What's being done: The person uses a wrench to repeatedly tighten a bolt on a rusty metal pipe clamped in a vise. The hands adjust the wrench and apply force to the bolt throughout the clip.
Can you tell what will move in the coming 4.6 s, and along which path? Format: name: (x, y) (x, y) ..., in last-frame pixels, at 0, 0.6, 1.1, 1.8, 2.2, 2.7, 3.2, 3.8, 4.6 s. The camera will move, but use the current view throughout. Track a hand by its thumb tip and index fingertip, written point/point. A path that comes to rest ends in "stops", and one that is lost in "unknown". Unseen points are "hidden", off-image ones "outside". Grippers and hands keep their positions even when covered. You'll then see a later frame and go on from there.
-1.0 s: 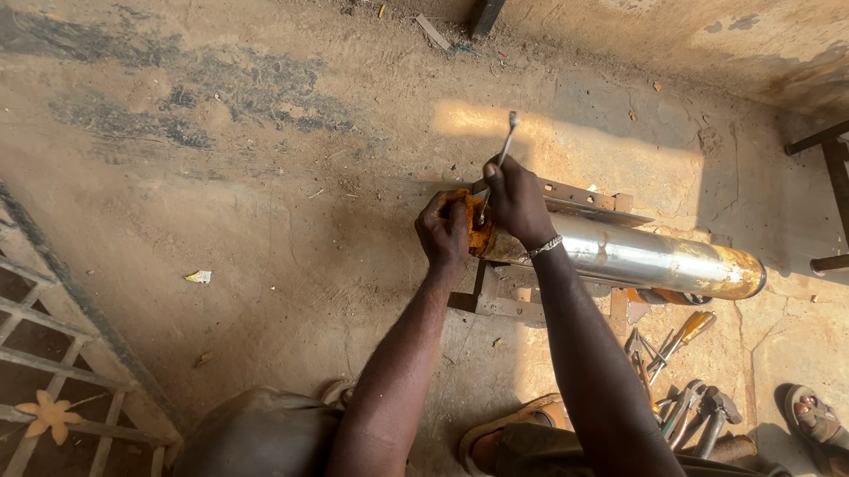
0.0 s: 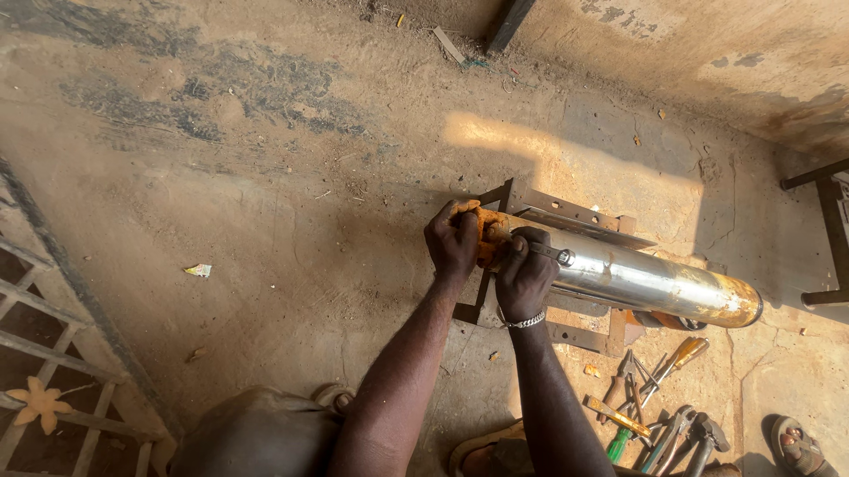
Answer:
silver combination wrench: (532, 246) (510, 180) (530, 244) (529, 215) (510, 181) (542, 141) (530, 274) (541, 229) (536, 229)
right hand: (526, 234)/(517, 235) (501, 174)/(498, 198) (525, 223)/(514, 224) (555, 183)/(561, 174) (516, 112)/(524, 100) (573, 115)/(547, 128) (544, 272)/(533, 263) (552, 207)/(535, 210) (544, 207)/(529, 207)

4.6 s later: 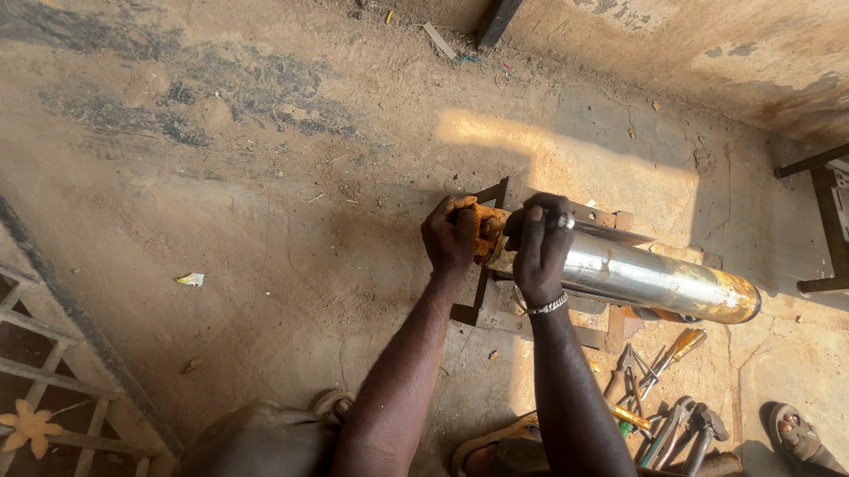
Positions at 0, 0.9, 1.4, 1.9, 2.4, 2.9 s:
silver combination wrench: (533, 228) (511, 185) (516, 139) (526, 262) (515, 272) (510, 270)
left hand: (463, 208)/(469, 203) (472, 211)/(478, 218) (464, 208)/(471, 200) (463, 208)/(471, 202) (467, 209)/(472, 211) (464, 207)/(468, 215)
right hand: (540, 206)/(526, 205) (512, 117)/(492, 129) (551, 96)/(530, 121) (568, 290)/(533, 283) (531, 306)/(516, 304) (528, 293)/(515, 293)

